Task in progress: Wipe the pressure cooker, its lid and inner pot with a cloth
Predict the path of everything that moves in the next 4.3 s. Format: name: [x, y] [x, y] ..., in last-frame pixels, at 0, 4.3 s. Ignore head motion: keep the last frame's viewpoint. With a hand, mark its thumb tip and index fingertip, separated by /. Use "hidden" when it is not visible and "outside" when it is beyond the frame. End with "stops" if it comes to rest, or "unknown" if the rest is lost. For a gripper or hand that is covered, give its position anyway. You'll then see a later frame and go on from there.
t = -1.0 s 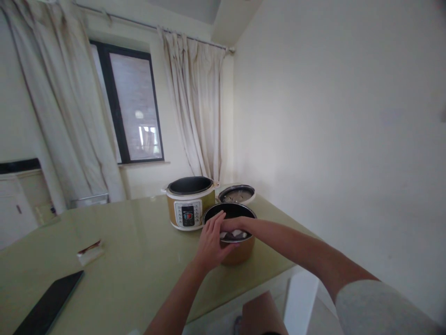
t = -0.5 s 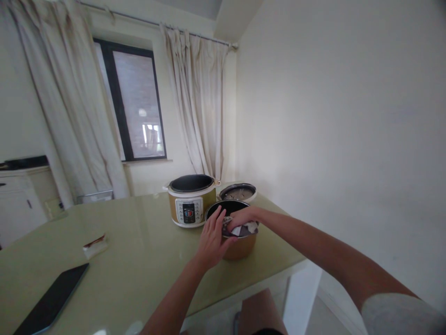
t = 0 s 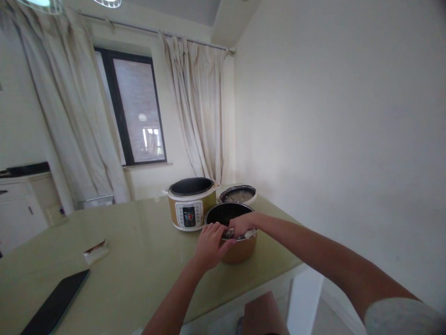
patterned grey and white cloth: [240, 234] [220, 223]
left hand: [233, 240]/[228, 233] [214, 240]/[223, 217]

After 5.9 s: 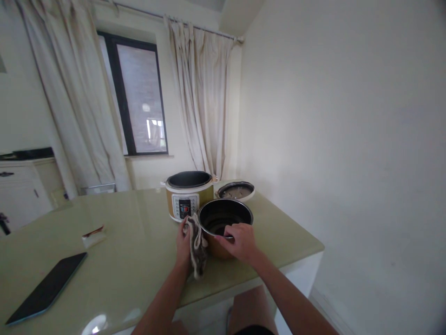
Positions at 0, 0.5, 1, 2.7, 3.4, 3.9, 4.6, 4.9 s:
patterned grey and white cloth: [197, 244] [205, 259] hidden hidden [224, 266] [229, 278] [228, 257] [240, 251]
left hand: [193, 223]/[193, 220] [202, 233]/[201, 228] unknown
right hand: [216, 234]/[226, 238] [194, 225]/[208, 229] [213, 236]/[223, 237] [213, 244]/[225, 243] [217, 238]/[215, 230] [217, 285]/[228, 243] [232, 262]/[222, 257] [244, 257]/[241, 240]

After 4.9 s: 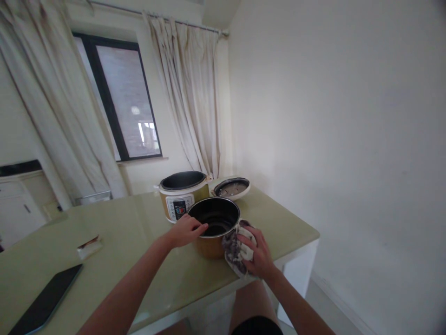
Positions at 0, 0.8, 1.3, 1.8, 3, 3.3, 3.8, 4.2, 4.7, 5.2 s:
gold inner pot with black interior: [215, 228] [210, 231] [206, 231] [207, 235] [209, 232] [206, 232] [209, 233] [208, 233] [208, 231] [206, 235]
patterned grey and white cloth: [238, 248] [244, 238] [244, 236] [240, 228] [243, 226] [245, 225] [242, 230] stops
left hand: [209, 223]/[200, 238] [219, 246]/[206, 250] [236, 233]/[231, 234] [205, 246]/[199, 249] [209, 245]/[205, 247] [236, 236]/[232, 235] [200, 244]/[192, 244] [185, 236]/[185, 229] [230, 242]/[225, 239] [179, 234]/[184, 232]
right hand: [242, 254]/[237, 237] [245, 224]/[245, 219] [243, 226]/[245, 222] [238, 216]/[239, 215] [241, 218]/[243, 211] [241, 219]/[244, 212] [241, 218]/[242, 212] stops

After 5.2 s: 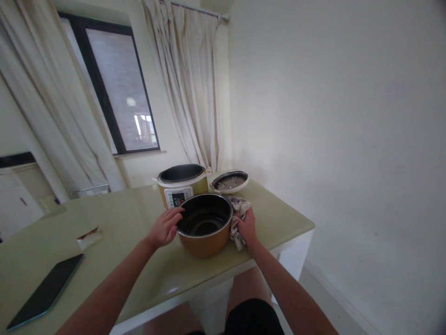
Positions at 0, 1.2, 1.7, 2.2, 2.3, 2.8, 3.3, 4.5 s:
patterned grey and white cloth: [238, 220] [239, 220] [232, 236] [209, 260] [199, 260] [218, 254] [239, 230] [240, 227]
left hand: [178, 225]/[182, 222] [204, 236]/[198, 236] [209, 228]/[199, 235] [208, 223]/[196, 238] [208, 223]/[197, 238] [210, 223]/[199, 237] [210, 224]/[203, 236] [211, 221]/[202, 234]
right hand: [236, 211]/[238, 202] [239, 210]/[241, 204] [234, 232]/[239, 224] [209, 265]/[208, 251] [200, 271]/[196, 256] [224, 252]/[219, 242] [242, 222]/[243, 211] [240, 214]/[243, 211]

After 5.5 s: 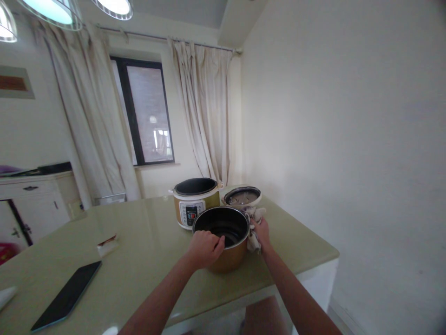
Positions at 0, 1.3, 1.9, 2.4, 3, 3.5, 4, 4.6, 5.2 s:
gold inner pot with black interior: [222, 239] [222, 238] [227, 232] [232, 229] [229, 233] stops
patterned grey and white cloth: [255, 228] [202, 267] [191, 254] [228, 270] [263, 243] [226, 278] [245, 268] [261, 236] [210, 280]
left hand: [222, 236]/[214, 250] [237, 251]/[231, 252] [253, 234]/[241, 243] [238, 233]/[230, 242] [245, 244]/[231, 249] [245, 236]/[233, 249] [244, 241]/[233, 248] [241, 245]/[231, 250] [246, 240]/[232, 249]
right hand: [250, 216]/[251, 216] [181, 274]/[177, 266] [186, 271]/[183, 258] [236, 273]/[229, 258] [264, 238]/[263, 226] [228, 276]/[227, 252] [250, 264]/[244, 247] [263, 231]/[261, 224] [218, 277]/[215, 257]

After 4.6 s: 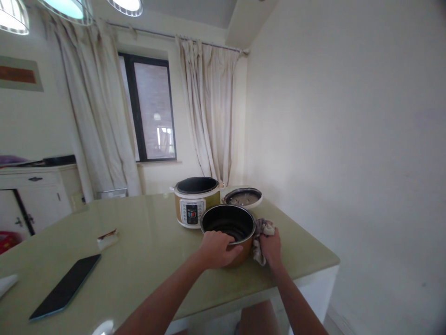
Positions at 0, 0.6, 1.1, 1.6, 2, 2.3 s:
patterned grey and white cloth: [261, 238] [209, 279] [243, 269] [262, 232] [239, 279] [225, 276]
left hand: [241, 246]/[231, 250] [246, 241]/[231, 249] [247, 241]/[233, 249] [246, 241]/[230, 250] [247, 239]/[232, 250] [220, 251]/[219, 233]
right hand: [263, 233]/[261, 226] [217, 276]/[214, 256] [248, 262]/[247, 250] [263, 226]/[261, 224] [240, 267]/[241, 260] [220, 276]/[220, 262]

